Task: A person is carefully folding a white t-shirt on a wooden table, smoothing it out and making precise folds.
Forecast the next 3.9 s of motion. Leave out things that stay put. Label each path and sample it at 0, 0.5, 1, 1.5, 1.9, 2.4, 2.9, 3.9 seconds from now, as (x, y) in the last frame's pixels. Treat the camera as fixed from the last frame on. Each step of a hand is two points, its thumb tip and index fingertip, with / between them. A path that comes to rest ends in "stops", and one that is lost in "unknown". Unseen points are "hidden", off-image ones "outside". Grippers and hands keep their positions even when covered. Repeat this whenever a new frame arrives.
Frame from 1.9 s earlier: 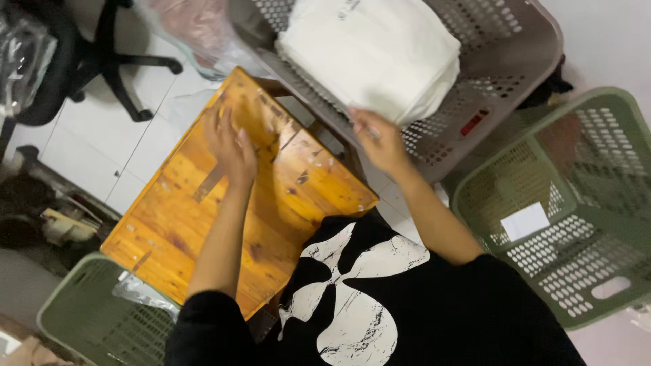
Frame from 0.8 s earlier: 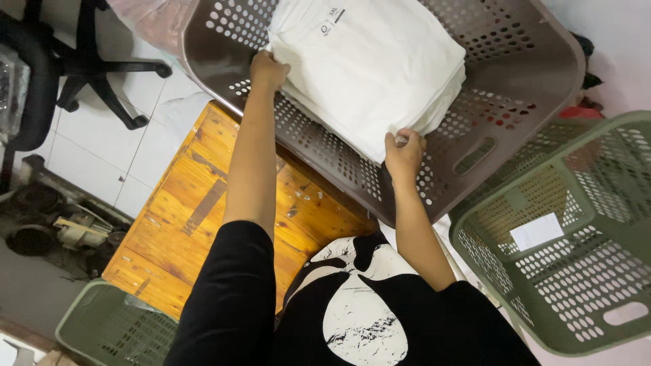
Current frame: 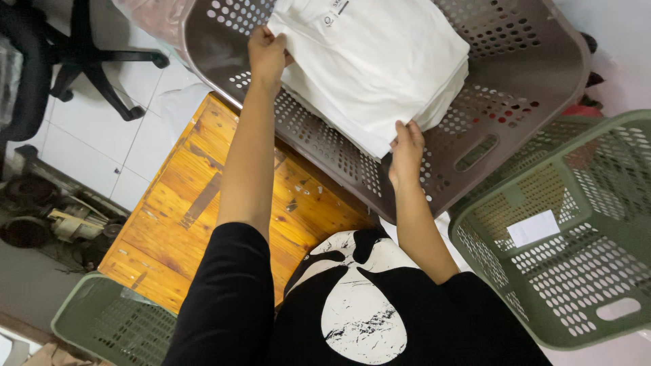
white t-shirt: (370, 61) (369, 57) (351, 96) (195, 198) (183, 226) (185, 244) (159, 269) (197, 326)
left hand: (283, 37)/(278, 36) (310, 62)/(303, 69) (279, 56)/(270, 40) (141, 165)/(126, 159) (146, 242)/(128, 230) (179, 267)/(169, 262) (185, 303)/(179, 301) (230, 348)/(209, 355)
right hand: (399, 124)/(400, 125) (397, 131)/(406, 131) (379, 185)/(387, 166) (303, 236)/(301, 216) (288, 253)/(281, 232) (269, 258)/(258, 238) (242, 244)/(232, 227) (265, 309)/(251, 298)

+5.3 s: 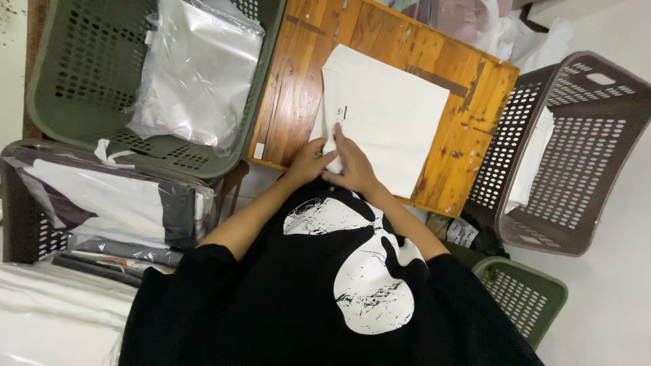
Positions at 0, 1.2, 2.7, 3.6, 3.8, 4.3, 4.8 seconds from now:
white t-shirt: (381, 120) (383, 132) (331, 100) (370, 114) (371, 114) (385, 111) (391, 123)
left hand: (336, 152)/(330, 152) (416, 189)/(425, 194) (220, 99)/(235, 100) (365, 157)/(370, 127) (350, 143)/(358, 122) (293, 118)/(302, 101) (299, 117)/(300, 108)
right hand: (319, 177)/(337, 126) (520, 164)/(521, 156) (449, 121)/(427, 113) (388, 138)/(414, 124) (405, 141)/(412, 125) (488, 152)/(490, 144) (481, 163)/(498, 150)

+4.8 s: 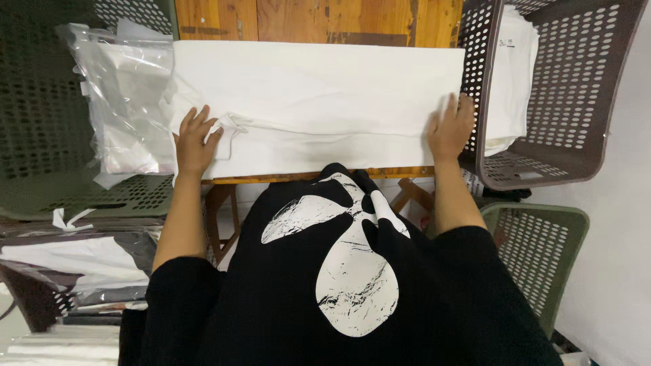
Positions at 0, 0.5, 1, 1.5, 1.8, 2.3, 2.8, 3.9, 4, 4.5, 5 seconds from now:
white t-shirt: (317, 107) (317, 101) (321, 77) (315, 81) (314, 92) (319, 107) (311, 109) (308, 119) (307, 111) (312, 79) (317, 73)
left hand: (222, 132)/(220, 122) (202, 99)/(196, 88) (236, 34)/(221, 4) (225, 152)/(217, 139) (219, 195)/(218, 180) (221, 225)/(216, 211) (202, 233)/(202, 217) (130, 202)/(124, 188) (113, 169)/(104, 170) (124, 73)/(95, 59) (172, 114)/(176, 124)
right hand: (431, 118)/(445, 98) (429, 104)/(423, 99) (409, 44)/(403, 35) (413, 119)/(411, 112) (424, 173)/(425, 167) (459, 196)/(466, 196) (464, 199)/(466, 200) (458, 210)/(461, 203) (474, 177)/(476, 166) (487, 40)/(504, 10) (442, 119)/(446, 122)

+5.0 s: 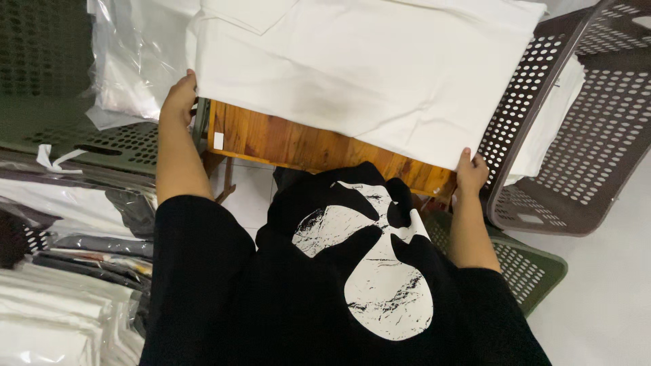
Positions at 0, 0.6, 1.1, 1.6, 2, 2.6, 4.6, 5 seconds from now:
white t-shirt: (356, 66) (337, 67) (324, 85) (323, 84) (315, 82) (313, 103) (318, 105) (311, 103)
left hand: (189, 69)/(190, 78) (122, 66)/(119, 56) (115, 101)/(100, 88) (123, 68)/(113, 67) (113, 55)/(110, 51) (87, 83)/(86, 87) (70, 85)/(68, 79) (72, 85)/(77, 83)
right hand: (466, 148)/(468, 151) (515, 148)/(516, 148) (488, 159)/(495, 157) (499, 153)/(511, 154) (495, 145)/(494, 145) (473, 184)/(471, 177) (435, 100)/(434, 95) (464, 91)/(463, 77)

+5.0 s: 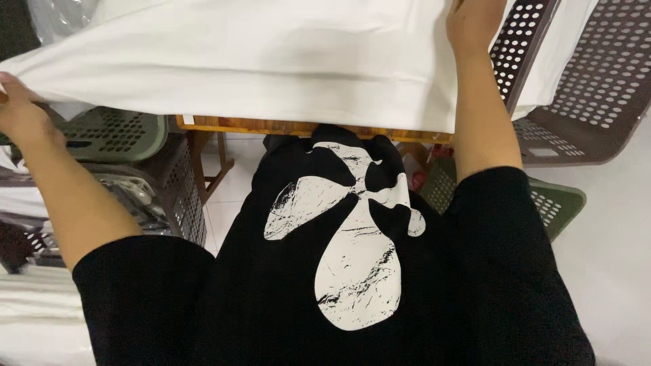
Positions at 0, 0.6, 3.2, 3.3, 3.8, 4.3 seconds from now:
white t-shirt: (275, 56) (310, 50) (231, 64) (232, 61) (327, 43) (305, 50)
right hand: (455, 10)/outside (457, 123)/(471, 117) (421, 109)/(421, 109) (413, 113)/(425, 103) (415, 113)/(431, 95) (421, 107)/(433, 78)

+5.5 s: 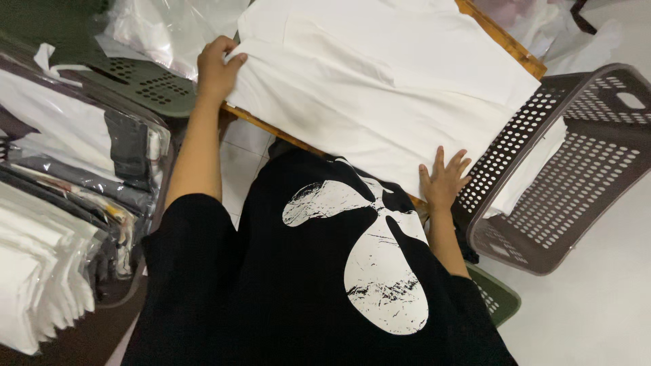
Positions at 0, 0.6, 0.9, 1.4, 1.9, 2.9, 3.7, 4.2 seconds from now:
white t-shirt: (376, 86) (371, 86) (353, 82) (339, 82) (359, 81) (373, 84) (360, 85) (359, 84)
left hand: (244, 55)/(238, 52) (163, 5)/outside (123, 1)/outside unknown
right hand: (421, 164)/(445, 147) (455, 176)/(475, 171) (463, 178)/(461, 176) (444, 179)/(455, 179) (455, 183)/(466, 186) (484, 182)/(487, 175) (489, 190)/(509, 179) (478, 218)/(498, 190)

